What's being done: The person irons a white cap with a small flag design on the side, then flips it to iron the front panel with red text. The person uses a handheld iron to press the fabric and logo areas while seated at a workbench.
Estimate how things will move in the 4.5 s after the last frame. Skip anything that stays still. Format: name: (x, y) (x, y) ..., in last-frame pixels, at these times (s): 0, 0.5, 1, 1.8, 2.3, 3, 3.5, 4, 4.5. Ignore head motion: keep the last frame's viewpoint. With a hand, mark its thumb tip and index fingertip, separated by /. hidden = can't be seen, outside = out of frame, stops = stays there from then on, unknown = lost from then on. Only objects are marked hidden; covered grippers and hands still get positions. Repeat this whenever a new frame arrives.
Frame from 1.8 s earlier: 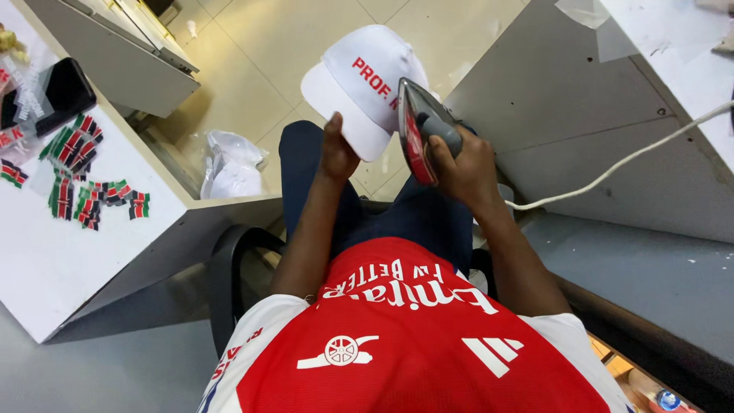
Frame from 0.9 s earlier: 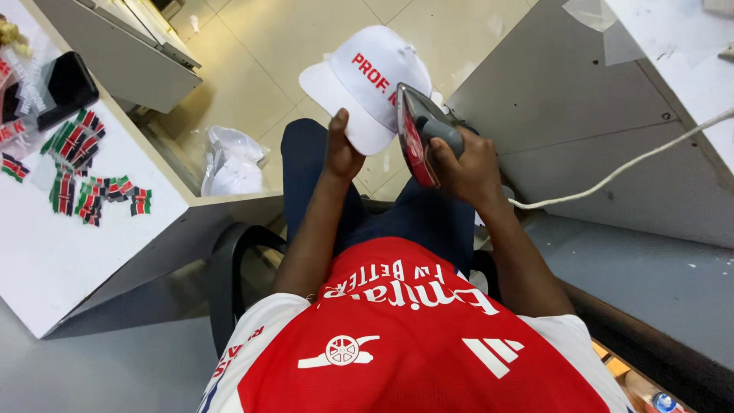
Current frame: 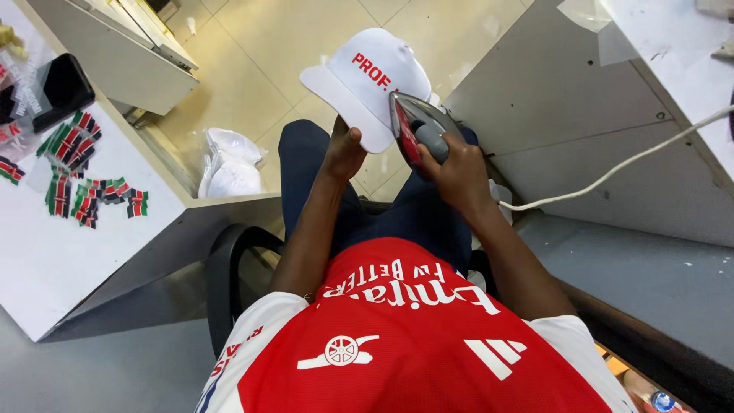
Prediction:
red and grey corded iron: (422, 133) (417, 133) (424, 132) (421, 137) (419, 137) (415, 129) (413, 131) (412, 134) (405, 130)
left hand: (353, 125)/(363, 81) (347, 125)/(364, 82) (334, 113)/(361, 82) (346, 118)/(358, 86) (347, 121)/(357, 87) (354, 126)/(356, 91) (356, 130)/(354, 92) (384, 172)/(365, 98) (376, 170)/(365, 99)
right hand: (416, 144)/(434, 149) (413, 143)/(431, 147) (427, 135)/(442, 154) (420, 139)/(434, 151) (417, 141)/(435, 155) (413, 137)/(428, 147) (411, 141)/(428, 157) (407, 136)/(427, 154) (399, 135)/(420, 157)

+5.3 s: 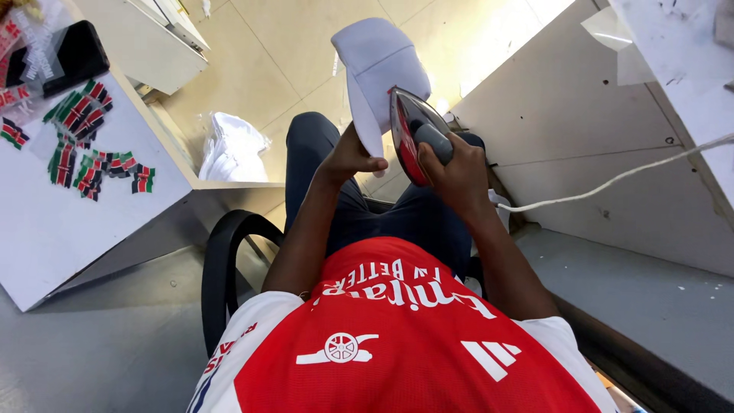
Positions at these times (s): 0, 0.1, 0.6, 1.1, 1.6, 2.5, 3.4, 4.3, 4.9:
white cap with red lettering: (378, 75) (378, 73) (380, 74) (381, 75) (381, 78) (385, 83) (383, 78) (377, 110) (386, 92)
red and grey corded iron: (420, 133) (421, 133) (418, 135) (423, 133) (419, 138) (426, 143) (421, 141) (431, 144) (425, 144)
left hand: (393, 169)/(389, 107) (393, 169)/(391, 104) (398, 167)/(395, 102) (399, 166)/(397, 104) (399, 166)/(397, 103) (390, 156)/(389, 107) (401, 162)/(399, 109) (356, 117)/(377, 99) (385, 141)/(390, 109)
right hand: (415, 141)/(431, 160) (415, 140)/(431, 158) (410, 142)/(428, 154) (424, 133)/(434, 155) (418, 138)/(432, 158) (419, 148)/(440, 169) (417, 145)/(431, 160) (431, 147)/(447, 169) (419, 151)/(436, 167)

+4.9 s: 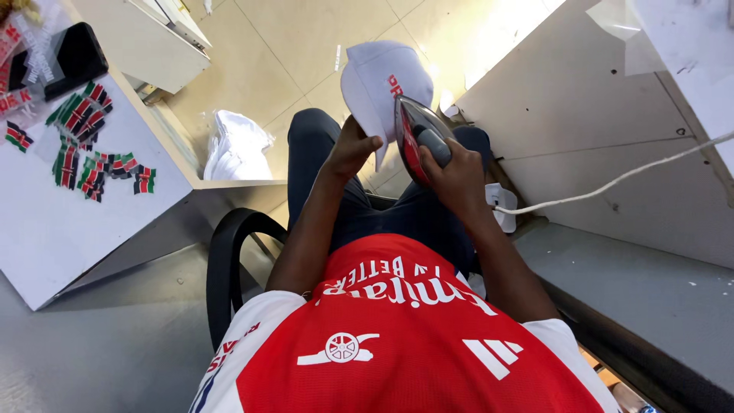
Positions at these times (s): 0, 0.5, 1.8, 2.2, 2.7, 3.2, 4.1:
left hand: (383, 136)/(388, 104) (387, 130)/(388, 98) (356, 98)/(379, 92) (365, 110)/(381, 98) (365, 113)/(375, 94) (344, 98)/(368, 83) (361, 108)/(370, 90)

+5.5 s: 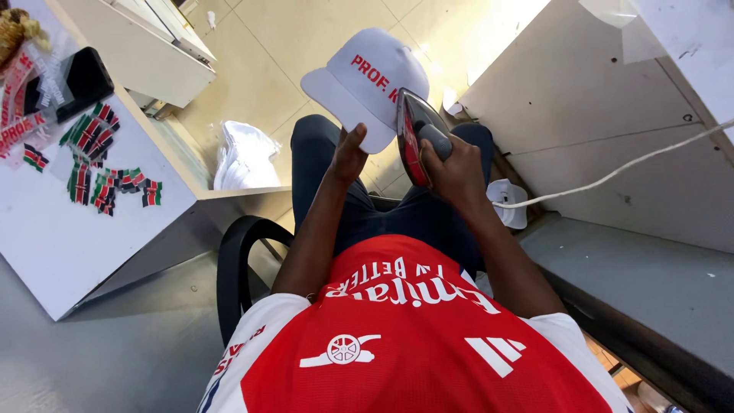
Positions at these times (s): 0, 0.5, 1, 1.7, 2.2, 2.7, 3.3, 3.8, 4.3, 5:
white cap with red lettering: (367, 85) (373, 88) (373, 83) (374, 90) (372, 97) (373, 95) (380, 86) (382, 83) (391, 92) (415, 121)
red and grey corded iron: (423, 137) (424, 136) (423, 131) (423, 127) (426, 136) (424, 142) (421, 140) (419, 139) (427, 146) outside
left hand: (363, 123)/(370, 98) (385, 149)/(381, 107) (389, 154)/(384, 105) (384, 153)/(383, 109) (360, 139)/(370, 107) (377, 152)/(379, 107) (374, 148)/(383, 114) (386, 145)/(390, 136) (396, 161)/(403, 133) (378, 138)/(398, 116)
right hand: (423, 138)/(435, 157) (419, 137)/(436, 156) (421, 133)/(436, 151) (423, 126)/(438, 145) (421, 137)/(441, 157) (414, 152)/(436, 158) (415, 141)/(433, 152) (416, 141)/(434, 158) (424, 141)/(443, 163) outside

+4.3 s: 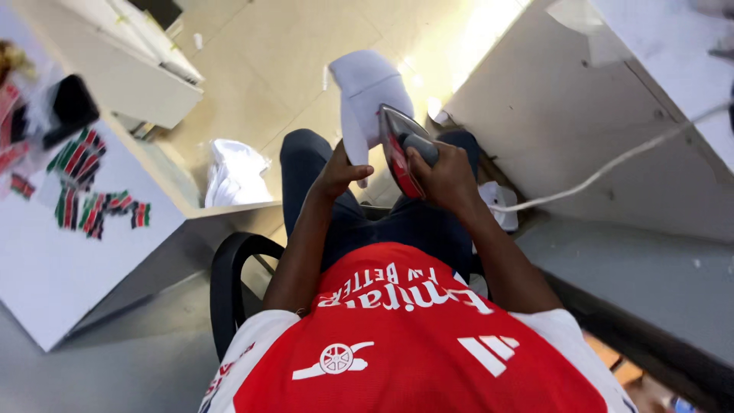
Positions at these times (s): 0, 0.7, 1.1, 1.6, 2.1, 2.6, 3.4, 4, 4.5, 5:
white cap with red lettering: (370, 99) (397, 126) (402, 124) (412, 111) (406, 103) (402, 107) (398, 108) (391, 114) (378, 131) (374, 138)
red and grey corded iron: (407, 149) (725, 57) (713, 45) (684, 42) stops
left hand: (380, 166)/(385, 138) (360, 144)/(380, 122) (372, 144)/(390, 121) (387, 152)/(399, 123) (393, 162)/(400, 118) (389, 166)/(395, 121) (391, 171)/(394, 120) (385, 160)/(391, 123) (348, 120)/(381, 118) (330, 103)/(377, 101)
right hand: (405, 144)/(426, 164) outside/(728, 62) outside/(726, 49) (479, 111)/(493, 98) (412, 124)/(418, 114) (407, 125)/(414, 116) (402, 127)/(404, 125) (404, 130)/(405, 129) (397, 131)/(397, 124) (394, 139)/(392, 133)

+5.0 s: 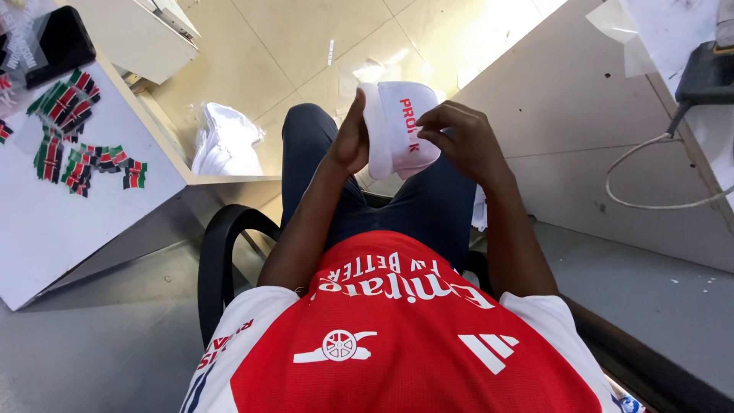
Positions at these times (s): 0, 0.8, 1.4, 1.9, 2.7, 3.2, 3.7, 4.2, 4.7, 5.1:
white cap with red lettering: (400, 128) (394, 127) (408, 138) (411, 139) (408, 140) (408, 141) (408, 142) (407, 138) (405, 135) (403, 131)
left hand: (362, 85)/(407, 90) (343, 85)/(392, 91) (377, 105)/(415, 114) (384, 106)/(419, 115) (387, 105)/(419, 113) (386, 105)/(420, 112) (386, 107)/(418, 110) (371, 104)/(409, 107) (353, 96)/(399, 94) (345, 90)/(401, 95)
right hand: (421, 132)/(421, 126) (429, 140)/(425, 136) (424, 116)/(418, 112) (426, 119)/(420, 115) (415, 165)/(419, 121) (414, 167)/(420, 121) (417, 170)/(418, 122) (473, 131)/(508, 80) unknown

